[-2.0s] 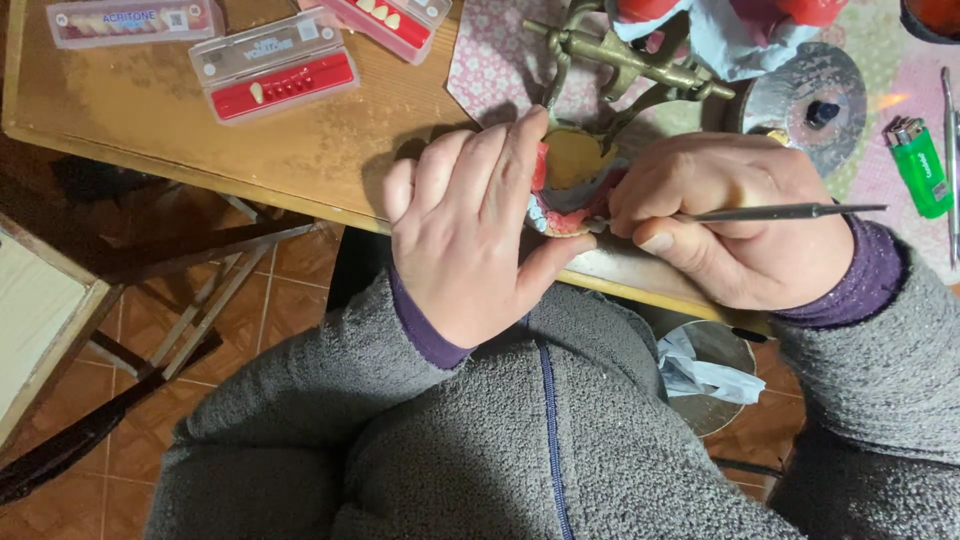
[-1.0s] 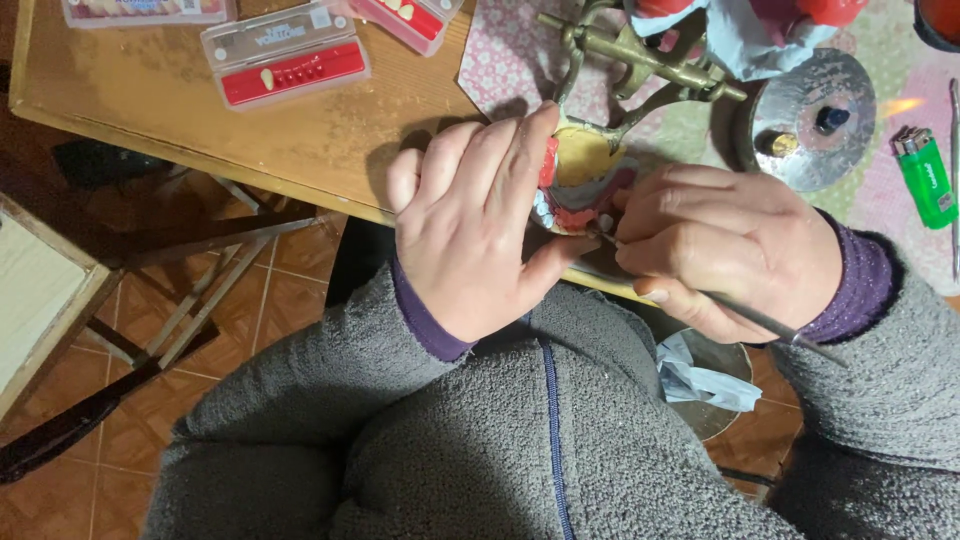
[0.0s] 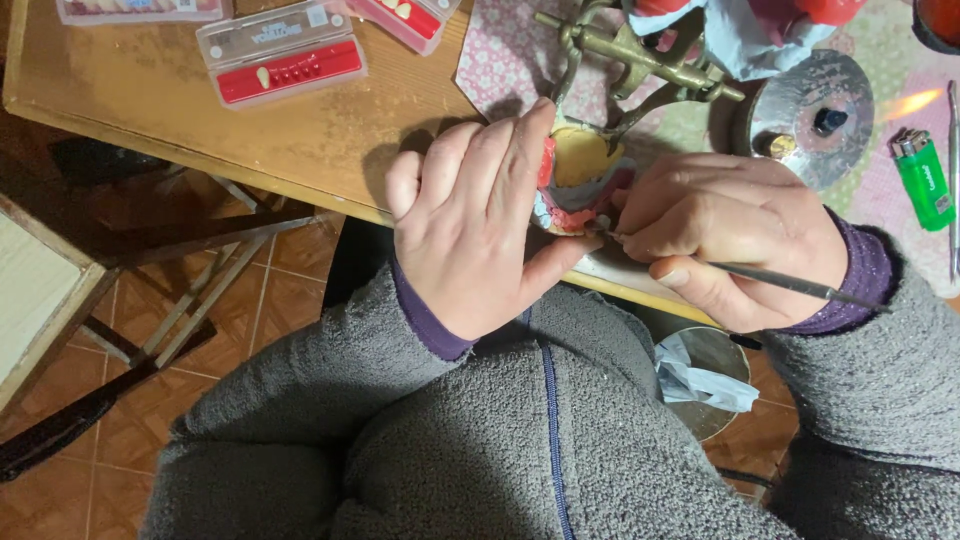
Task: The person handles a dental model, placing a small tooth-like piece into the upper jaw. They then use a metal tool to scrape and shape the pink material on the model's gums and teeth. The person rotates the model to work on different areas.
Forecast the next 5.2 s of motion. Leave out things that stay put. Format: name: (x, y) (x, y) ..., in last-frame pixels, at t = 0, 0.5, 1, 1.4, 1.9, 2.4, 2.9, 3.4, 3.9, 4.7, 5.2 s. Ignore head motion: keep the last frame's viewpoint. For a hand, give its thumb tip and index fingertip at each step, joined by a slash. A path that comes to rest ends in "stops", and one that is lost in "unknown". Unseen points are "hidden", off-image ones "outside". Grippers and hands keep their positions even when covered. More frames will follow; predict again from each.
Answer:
metal wax carving tool: (746, 272) (736, 292) (740, 273) (765, 260) (758, 278) (750, 269) (751, 281) (761, 273) (750, 272) (747, 294) (744, 266)
left hand: (589, 245)/(536, 104) (586, 245)/(535, 100) (595, 242)/(533, 102) (596, 242)/(535, 103) (589, 249)/(537, 100) (586, 251)/(541, 105) (588, 253)/(540, 106) (588, 251)/(536, 107) (586, 249)/(533, 107) (575, 263)/(546, 109) (580, 254)/(543, 108)
right hand: (647, 271)/(648, 254) (641, 280)/(644, 259) (644, 273)/(645, 252) (661, 258)/(658, 249) (650, 283)/(655, 259) (646, 275)/(646, 255) (648, 288)/(647, 262) (655, 279)/(657, 259) (642, 285)/(649, 258) (640, 301)/(641, 265) (639, 286)/(640, 260)

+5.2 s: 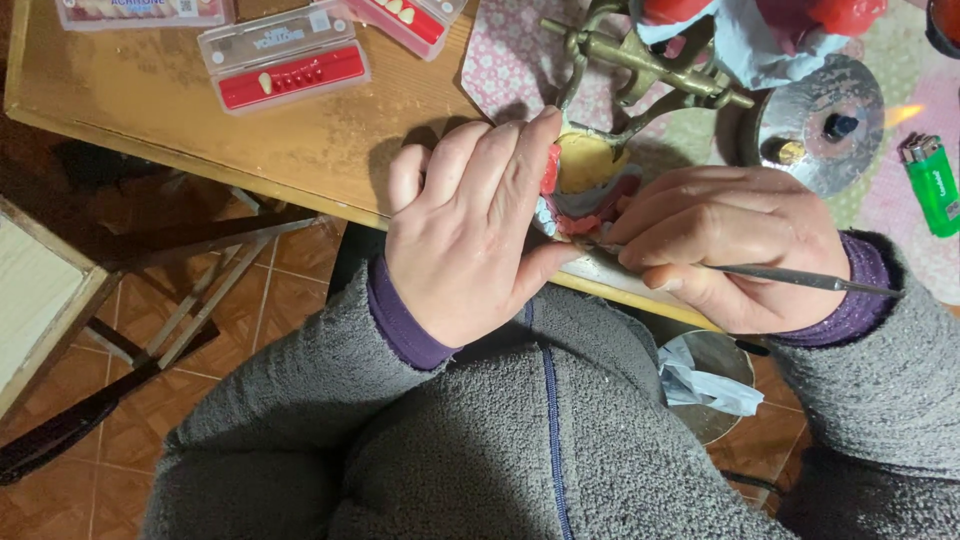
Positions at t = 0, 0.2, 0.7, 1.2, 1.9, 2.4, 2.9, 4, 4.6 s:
metal wax carving tool: (746, 270) (772, 266) (680, 274) (643, 268) (635, 268) (676, 260) (656, 259) (661, 267) (675, 258)
left hand: (579, 256)/(542, 108) (579, 257)/(543, 110) (570, 259)/(545, 117) (565, 262)/(547, 117) (571, 255)/(544, 113) (564, 260)/(542, 116) (589, 255)/(549, 110) (587, 272)/(551, 185) (571, 260)/(577, 247)
right hand: (638, 289)/(640, 262) (668, 278)/(662, 255) (599, 273)/(649, 268) (571, 264)/(620, 265) (574, 264)/(614, 268) (600, 272)/(647, 291) (600, 273)/(632, 276) (606, 279)/(635, 289) (614, 250)/(655, 260)

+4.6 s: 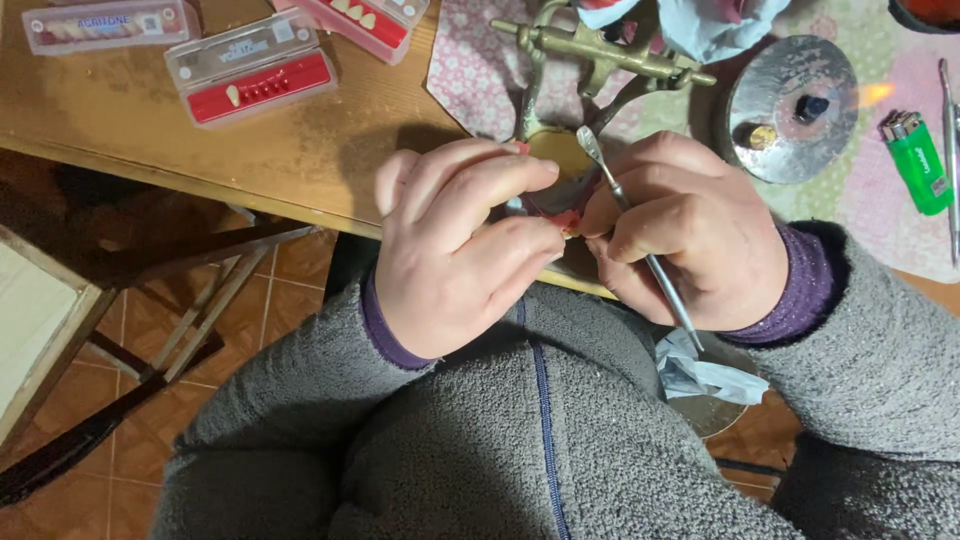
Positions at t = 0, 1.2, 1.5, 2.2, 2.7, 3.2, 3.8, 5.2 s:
metal wax carving tool: (641, 240) (630, 241) (614, 253) (764, 263) (710, 228) (643, 242) (645, 236) (656, 234)
left hand: (545, 250)/(548, 235) (545, 255)/(541, 235) (542, 253)/(541, 236) (558, 255)/(531, 208) (571, 258)/(496, 113) (547, 237)/(505, 119) (538, 240)/(507, 121) (563, 229)/(517, 118)
right hand: (583, 237)/(620, 242) (582, 249)/(609, 248) (572, 261)/(591, 267) (679, 253)/(639, 185) (655, 250)/(652, 224) (574, 272)/(597, 273) (576, 259)/(599, 261) (595, 252)/(629, 263)

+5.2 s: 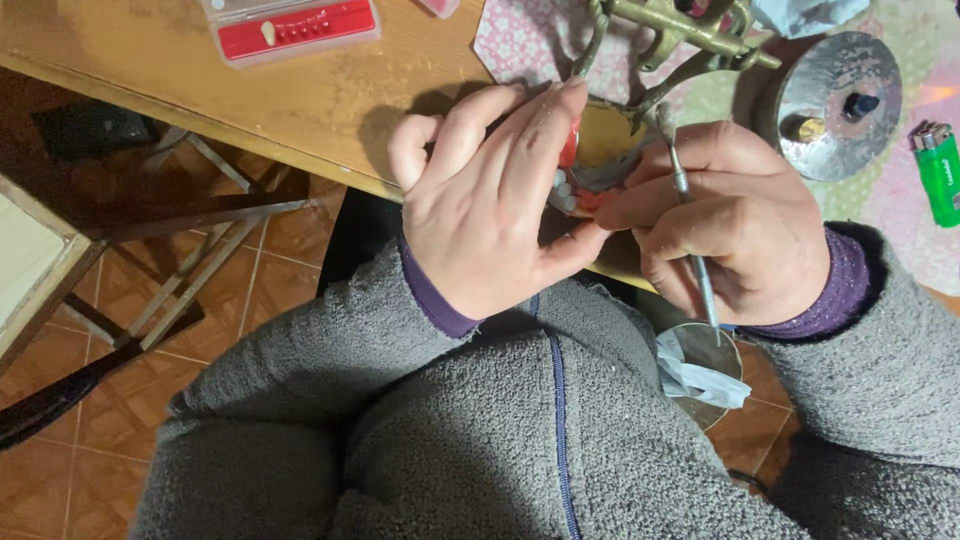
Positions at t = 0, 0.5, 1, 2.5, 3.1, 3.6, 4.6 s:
metal wax carving tool: (690, 225) (724, 205) (757, 215) (776, 246) (778, 246) (780, 250) (793, 241)
left hand: (592, 214)/(562, 91) (599, 216)/(565, 84) (590, 237)/(569, 100) (602, 246)/(564, 108) (601, 243)/(566, 108) (602, 242)/(568, 110) (612, 249)/(567, 113)
right hand: (624, 239)/(658, 253) (643, 228)/(682, 235) (697, 213)/(712, 211) (708, 245)/(692, 243) (707, 249)/(686, 245) (705, 251)/(681, 254) (723, 241)/(695, 241)

